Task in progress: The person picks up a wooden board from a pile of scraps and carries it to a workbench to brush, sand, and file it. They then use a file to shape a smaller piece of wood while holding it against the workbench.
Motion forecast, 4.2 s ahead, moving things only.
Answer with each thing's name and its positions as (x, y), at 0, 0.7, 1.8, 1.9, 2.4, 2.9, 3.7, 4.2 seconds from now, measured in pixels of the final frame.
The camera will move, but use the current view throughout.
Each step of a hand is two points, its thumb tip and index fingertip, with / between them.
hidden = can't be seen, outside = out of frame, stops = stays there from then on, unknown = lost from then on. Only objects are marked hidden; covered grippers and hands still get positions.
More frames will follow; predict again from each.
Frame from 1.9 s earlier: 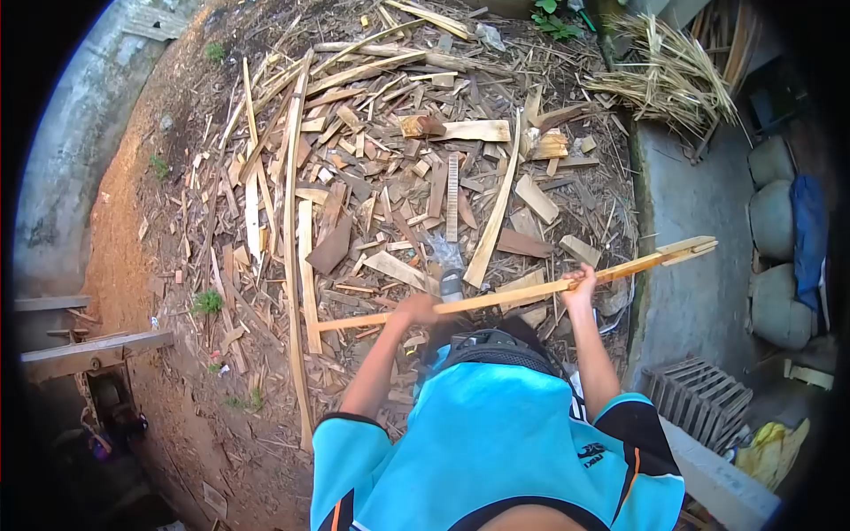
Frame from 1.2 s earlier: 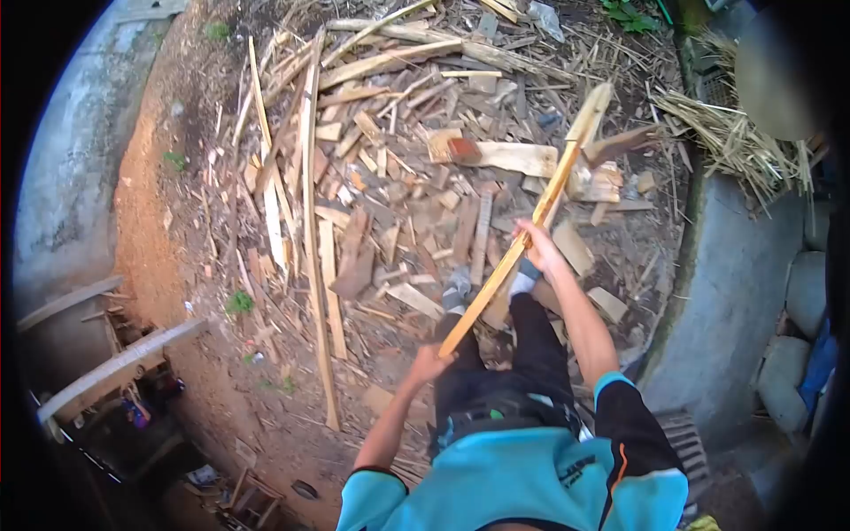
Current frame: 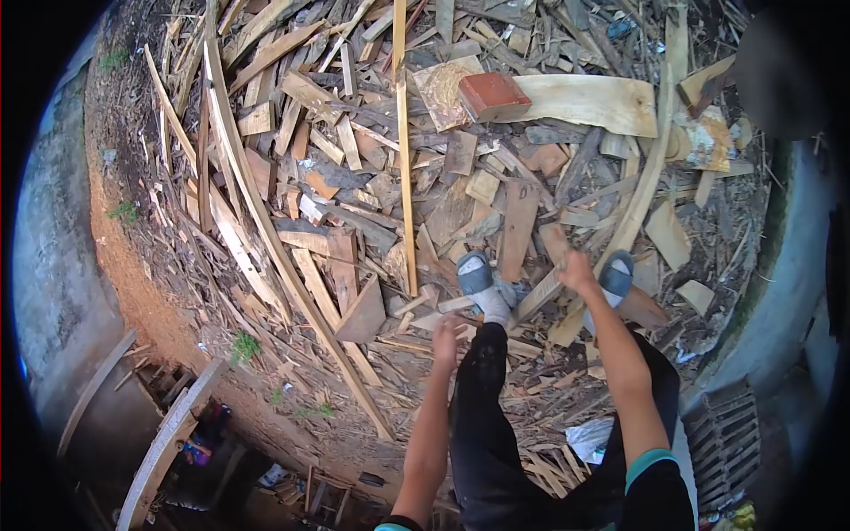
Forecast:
ribbed grey wooden board: (552, 259) (384, 312) (510, 17) (514, 32) (483, 54) (468, 50) (605, 218) (705, 368)
small flat wood piece: hidden hidden (346, 65) (347, 72) outside outside (231, 163) hidden
left hand: (456, 319)/(458, 317) (295, 349)/(343, 332) (353, 78)/(337, 78) (362, 78)/(347, 81) outside outside (210, 181)/(217, 182) unknown
right hand: (560, 276)/(565, 253) (429, 510)/(426, 458) (535, 48)/(547, 32) (533, 64)/(544, 49) (526, 80)/(535, 71) (524, 76)/(536, 68) (614, 324)/(619, 321) (732, 407)/(717, 397)

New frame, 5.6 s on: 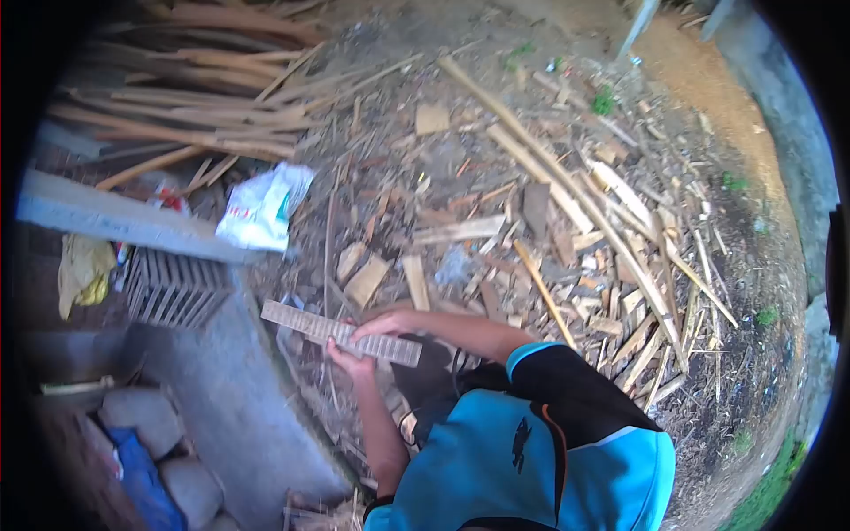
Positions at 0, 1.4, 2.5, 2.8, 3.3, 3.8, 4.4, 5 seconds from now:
ribbed grey wooden board: (341, 335) (288, 39) outside outside outside outside outside outside
left hand: (328, 339)/(341, 322) (279, 43)/(292, 43) outside outside outside outside outside outside
right hand: (352, 345)/(353, 343) (296, 41)/(305, 42) outside outside outside outside outside outside

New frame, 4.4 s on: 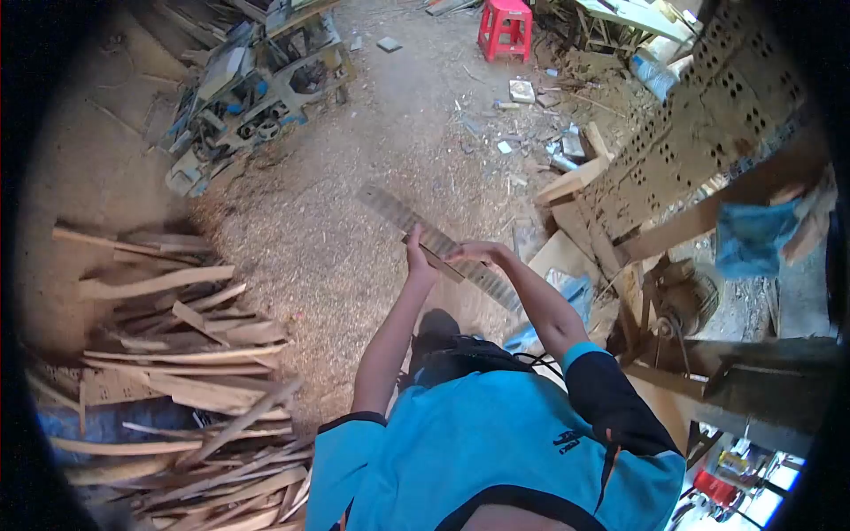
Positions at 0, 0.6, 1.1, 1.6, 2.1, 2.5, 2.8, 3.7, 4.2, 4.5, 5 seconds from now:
ribbed grey wooden board: (442, 248) (438, 71) (440, 22) outside outside outside outside outside stops
small flat wood piece: (436, 260) (430, 66) (432, 17) outside outside outside outside outside stops
left hand: (416, 225)/(426, 224) (413, 48)/(426, 48) (427, 8)/(435, 9) outside outside outside outside outside (536, 39)/(536, 41) (553, 71)/(552, 72) (566, 80)/(565, 79)
right hand: (441, 260)/(441, 256) (429, 49)/(433, 62) (438, 4)/(439, 13) outside outside outside outside (513, 4)/(515, 7) (538, 45)/(539, 47) (512, 60)/(511, 62) (477, 46)/(476, 47)

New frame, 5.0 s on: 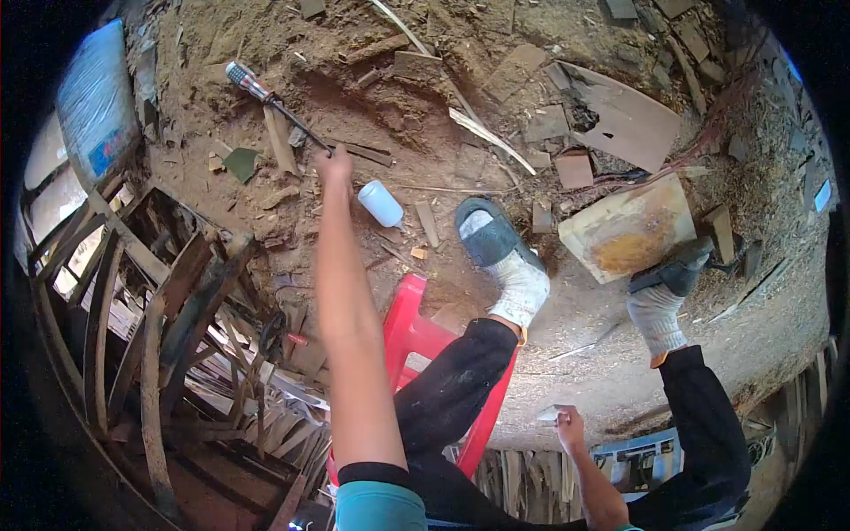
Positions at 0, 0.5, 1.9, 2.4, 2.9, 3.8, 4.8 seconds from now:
screwdriver: (276, 104) (281, 106) outside (419, 474) (272, 461) stops
left hand: (341, 147)/(335, 152) (349, 144)/(349, 153) (480, 525)/(484, 516) outside outside (352, 509)/(354, 505) (350, 522)/(350, 515)
right hand: (558, 415)/(558, 412) (544, 411)/(542, 409) outside outside outside outside outside

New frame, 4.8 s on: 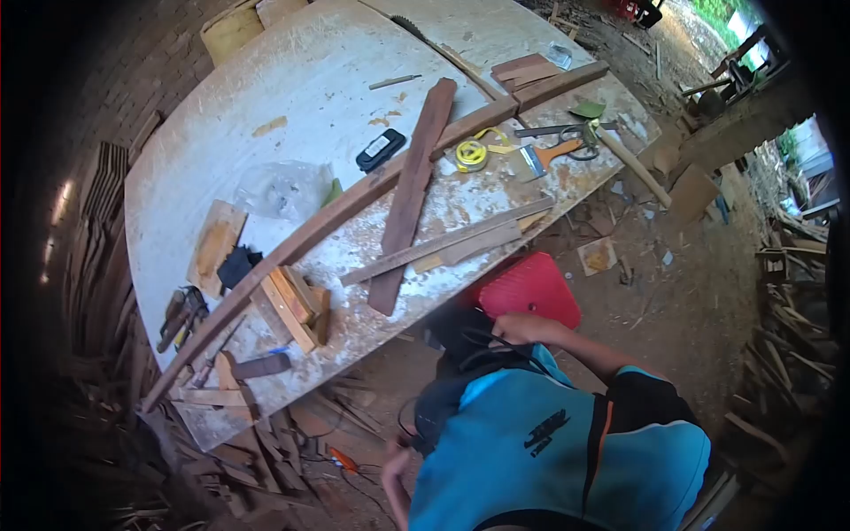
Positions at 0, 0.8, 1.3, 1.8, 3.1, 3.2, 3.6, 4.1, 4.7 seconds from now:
ribbed grey wooden board: (445, 242) (463, 236) (439, 204) (431, 178) (436, 157) (428, 172) (417, 134) (500, 231) (495, 224)
small flat wood piece: (478, 244) (478, 244) (481, 188) (500, 147) (490, 126) (489, 127) (480, 138) (480, 138) (485, 149)
orange-handled paintbrush: (542, 157) (543, 156) (569, 108) (568, 111) (516, 65) (506, 69) (507, 163) (547, 127) (547, 127)
left hand: (414, 441)/(410, 432) (481, 258)/(470, 219) (490, 209)/(457, 185) (501, 171)/(478, 143) (481, 135)/(470, 119) (478, 135)/(467, 120) (455, 143)/(439, 133) (538, 229)/(540, 215) (543, 228)/(536, 217)
right hand: (493, 348)/(503, 343) (538, 146)/(550, 145) (565, 114)/(580, 97) (562, 114)/(565, 101) (510, 70)/(504, 62) (505, 73)/(498, 70) (533, 170)/(530, 153) (538, 121)/(535, 102) (506, 158)/(492, 139)

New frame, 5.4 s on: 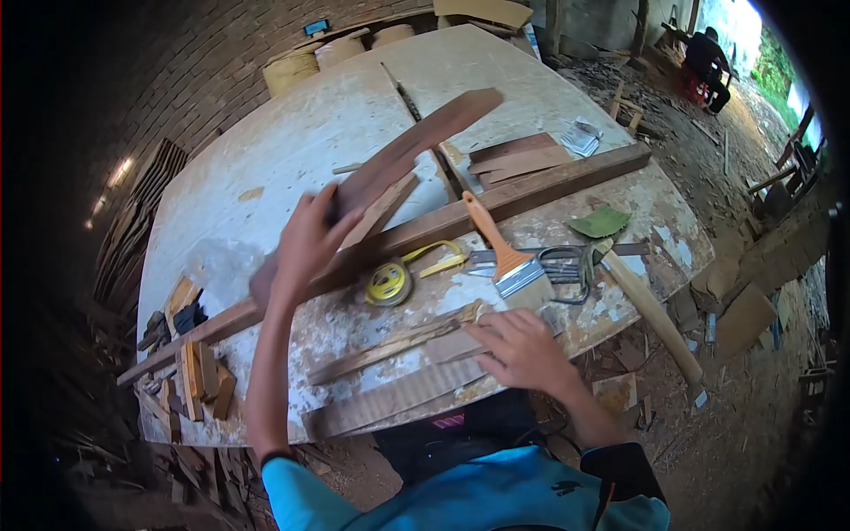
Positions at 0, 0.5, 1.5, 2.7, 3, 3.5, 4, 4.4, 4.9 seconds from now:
ribbed grey wooden board: (418, 388) (418, 388) (418, 388) (418, 388) (418, 388) (418, 388) (416, 383) (384, 354) (380, 353)
small flat wood piece: (458, 346) (459, 346) (461, 344) (536, 168) stops
pale splintered wood strip: (398, 344) (398, 344) (398, 344) (398, 344) (398, 344) (382, 349) (354, 335) stops
dark reddish wooden plank: (372, 179) (520, 125) stops
short brown wood block: (381, 210) (381, 210) (517, 150) stops
green sandpaper piece: (599, 222) (599, 222) (599, 222) (599, 222) (599, 222) (599, 222) (599, 222) (599, 222) (556, 224)
left hand: (360, 214)/(337, 188) (510, 129)/(505, 113) (516, 165)/(504, 139) unknown
right hand: (482, 358)/(472, 327) (479, 346)/(473, 318) (478, 352)/(472, 324) (544, 189)/(523, 153) (516, 230)/(488, 194) (446, 338)/(426, 317) (437, 394)/(416, 364) (558, 258)/(572, 213) (568, 248)/(571, 233)

